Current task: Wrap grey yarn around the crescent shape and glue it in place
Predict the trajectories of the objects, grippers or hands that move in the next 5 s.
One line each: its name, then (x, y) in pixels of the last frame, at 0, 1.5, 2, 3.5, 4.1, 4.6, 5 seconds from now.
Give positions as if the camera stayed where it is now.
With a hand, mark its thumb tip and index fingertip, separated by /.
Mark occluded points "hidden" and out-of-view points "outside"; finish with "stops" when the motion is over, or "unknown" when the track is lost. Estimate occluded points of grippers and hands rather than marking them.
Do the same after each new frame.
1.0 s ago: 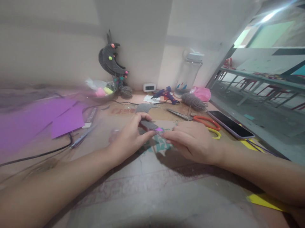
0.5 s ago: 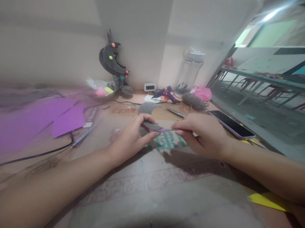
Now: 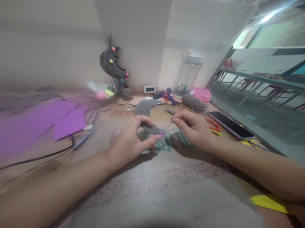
left hand: (157, 134)/(151, 125) (156, 133)/(149, 124) (159, 136)/(152, 128) (158, 135)/(153, 129) (155, 134)/(152, 123) (151, 122)/(152, 119) (146, 115)/(144, 115)
right hand: (174, 120)/(172, 124) (175, 122)/(175, 127) (169, 121)/(168, 125) (163, 131)/(162, 133) (163, 131)/(167, 137) (165, 128)/(167, 134) (163, 133)/(161, 132)

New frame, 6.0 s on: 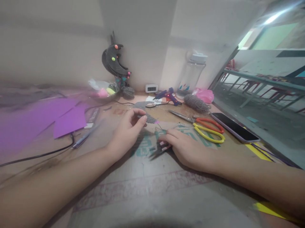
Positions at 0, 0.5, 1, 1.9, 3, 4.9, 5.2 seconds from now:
grey yarn-wrapped crescent: (141, 110) (144, 111) (145, 114) (147, 117) (146, 112) (141, 114) (141, 113)
pink-handled thread snips: (161, 149) (173, 126) (170, 128) (167, 129) (156, 150) stops
left hand: (147, 116)/(144, 115) (149, 118)/(146, 117) (151, 120)/(149, 120) (153, 122)/(151, 122) (153, 122)/(144, 101) (150, 121)/(150, 129) (150, 121)/(150, 130)
right hand: (171, 143)/(159, 144) (174, 128)/(170, 121) (172, 129)/(168, 122) (171, 130)/(167, 125) (169, 128)/(166, 128) (166, 147)/(165, 139) (160, 148)/(161, 139)

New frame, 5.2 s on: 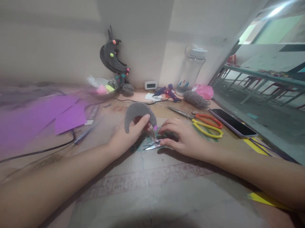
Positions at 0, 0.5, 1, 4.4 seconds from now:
blue hot glue gun: (167, 92) (167, 92) (167, 92) (185, 127)
right hand: (159, 143)/(160, 135) (156, 141)/(150, 138) (160, 138)/(152, 141) (175, 133)/(176, 132)

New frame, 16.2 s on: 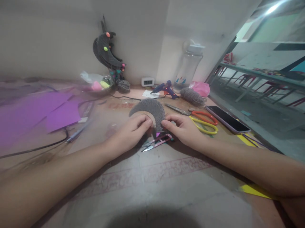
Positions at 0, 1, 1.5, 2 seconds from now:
grey yarn-wrapped crescent: (151, 106) (148, 110) (144, 109) (144, 109)
left hand: (153, 120)/(153, 132) (157, 125)/(148, 132) (154, 122)/(148, 130) (155, 122)/(149, 129)
right hand: (161, 122)/(165, 129) (158, 127)/(162, 134) (158, 129)/(159, 134) (158, 127)/(159, 133)

